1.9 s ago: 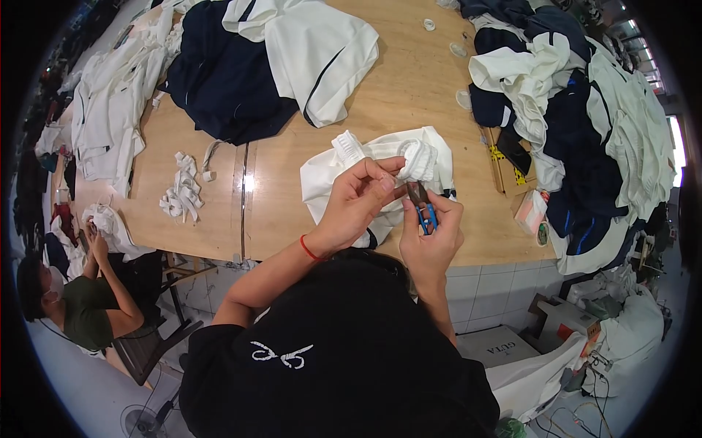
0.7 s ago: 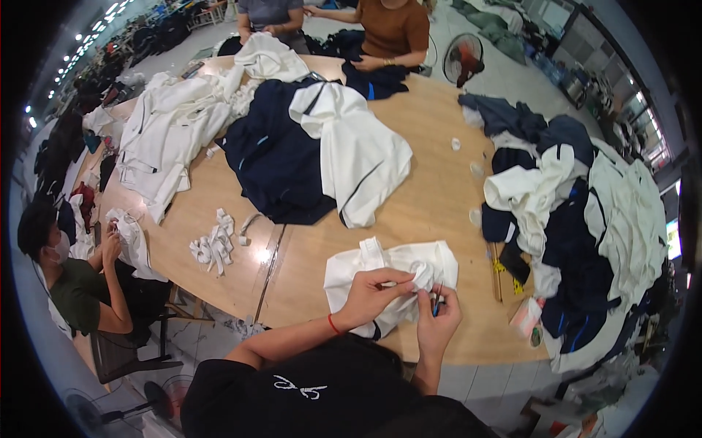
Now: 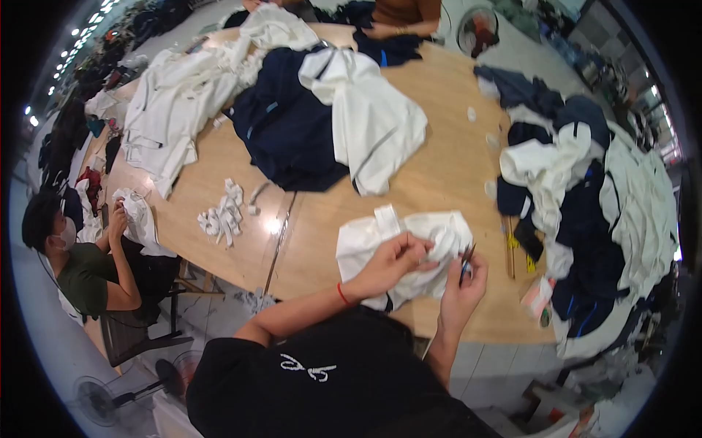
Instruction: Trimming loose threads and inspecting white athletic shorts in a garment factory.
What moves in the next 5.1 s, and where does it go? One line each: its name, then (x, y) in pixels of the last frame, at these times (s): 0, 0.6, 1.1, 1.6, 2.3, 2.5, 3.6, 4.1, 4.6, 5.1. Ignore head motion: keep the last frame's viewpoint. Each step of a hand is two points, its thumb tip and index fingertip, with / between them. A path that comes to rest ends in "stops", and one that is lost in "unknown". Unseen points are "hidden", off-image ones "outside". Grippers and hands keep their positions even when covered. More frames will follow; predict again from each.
blue-handled thread snips: (466, 265) (432, 279) (437, 278) (474, 275) (481, 275) (481, 284) (429, 292) (446, 301) (452, 303) (453, 301)
white shorts with navy trim: (404, 250) (406, 247) (406, 247) (406, 249) (407, 254) (407, 253) (402, 235) (402, 238) stops
left hand: (420, 249)/(424, 254) (419, 253)/(420, 258) (424, 259)/(424, 262) (415, 246)/(419, 253) (352, 240)/(355, 247) (397, 247)/(400, 245) (375, 245)/(362, 192) (355, 226)/(339, 186) (353, 226)/(340, 188) (388, 244)/(359, 199)
right hand: (453, 261)/(466, 252) (422, 278)/(431, 270) (428, 274)/(437, 271) (457, 270)/(464, 269) (465, 261)/(473, 260) (466, 270)/(474, 268) (416, 286)/(422, 270) (449, 282)/(454, 275) stops

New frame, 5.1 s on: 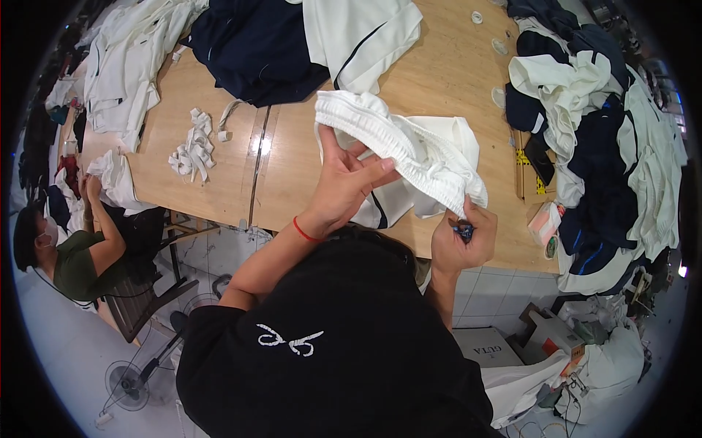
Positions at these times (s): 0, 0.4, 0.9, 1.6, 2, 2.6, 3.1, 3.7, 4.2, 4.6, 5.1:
blue-handled thread snips: (463, 229) (461, 232) (437, 211) (461, 225) (436, 206) (430, 207) (426, 204) (429, 184) (458, 201) (521, 221) (512, 224)
white shorts with navy trim: (404, 153) (399, 147) (398, 145) (398, 147) (399, 148) (398, 147) (397, 148) (376, 161) (381, 165) (380, 173) (391, 169)
left hand: (383, 157)/(343, 104) (398, 172)/(350, 101) (401, 185)/(346, 100) (397, 174)/(345, 99) (398, 179)/(346, 99) (398, 184)/(351, 101) (396, 182)/(350, 103) (288, 139)/(280, 130) (310, 165)/(295, 161) (268, 165)/(268, 134) (285, 167)/(301, 117)
right hand: (459, 203)/(469, 198) (435, 202)/(449, 190) (416, 188)/(427, 187) (447, 199)/(449, 201) (417, 203)/(441, 190) (407, 195)/(431, 194) (410, 195)/(431, 194) (413, 170)/(416, 177) (460, 184)/(460, 172) (527, 218)/(521, 192) (520, 215)/(514, 193)

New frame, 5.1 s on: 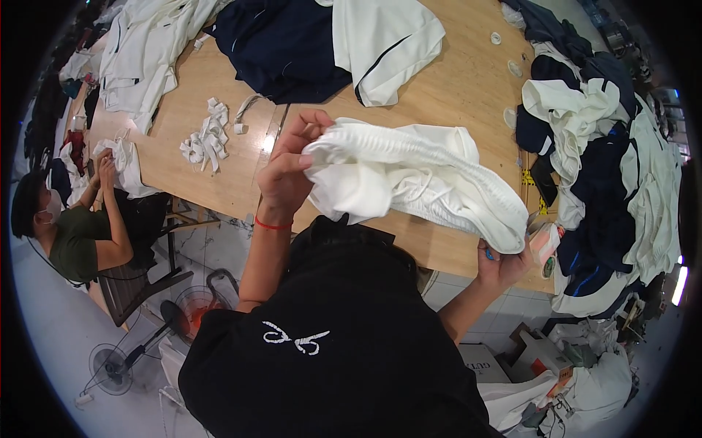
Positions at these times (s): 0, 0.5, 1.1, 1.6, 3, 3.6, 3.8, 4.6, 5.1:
blue-handled thread snips: (516, 241) (505, 226) (435, 220) (477, 216) (493, 219) (451, 204) (450, 203) (439, 199) (437, 197)
white shorts with navy trim: (408, 177) (415, 175) (402, 171) (408, 176) (362, 160) (340, 141) (345, 143) (341, 141) (346, 144)
left hand: (308, 164)/(327, 117) (378, 186)/(377, 127) (373, 178)/(384, 152) (380, 177)/(384, 162) (399, 171)/(387, 167) (242, 121)/(253, 97) (275, 116)/(266, 109) (381, 183)/(390, 165) (355, 186)/(374, 152)
right hand: (524, 233)/(520, 211) (478, 221)/(496, 204) (413, 206)/(427, 188) (460, 197)/(456, 194) (483, 201)/(478, 199) (440, 193)/(441, 192) (438, 193)/(436, 193) (429, 189)/(426, 183) (426, 185)/(428, 188)

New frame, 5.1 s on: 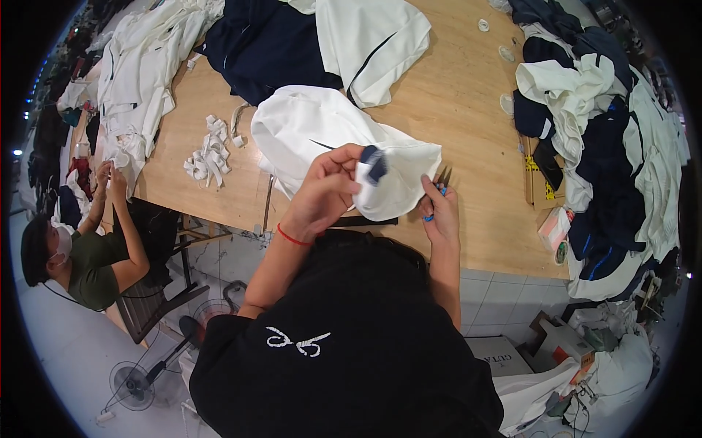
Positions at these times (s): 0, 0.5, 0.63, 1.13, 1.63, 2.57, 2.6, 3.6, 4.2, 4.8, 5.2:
blue-handled thread snips: (439, 192) (490, 213) (489, 219) (475, 207) (478, 209) (480, 209) (480, 208) (466, 216) (498, 202) (476, 194) (447, 185)
white shorts with navy trim: (342, 148) (357, 165) (360, 165) (362, 161) (374, 161) (377, 162) (375, 162) (429, 150) (404, 153) (409, 155) (411, 157)
left hand: (352, 188)/(368, 152) (276, 180)/(271, 172) (281, 168)/(279, 160) (400, 182)/(405, 173) (331, 149)/(333, 148) (335, 157)/(302, 107) (332, 161)/(292, 105) (380, 204)/(387, 180) (328, 173)/(327, 156) (373, 147)/(365, 142) (395, 174)/(386, 165)
right hand: (427, 180)/(430, 184) (492, 214)/(480, 220) (485, 216)/(474, 220) (472, 194)/(463, 201) (485, 186)/(478, 185) (489, 188)/(483, 179) (487, 187)/(481, 179) (457, 208)/(464, 203) (487, 188)/(481, 186) (462, 185)/(455, 181) (449, 162)/(437, 154)

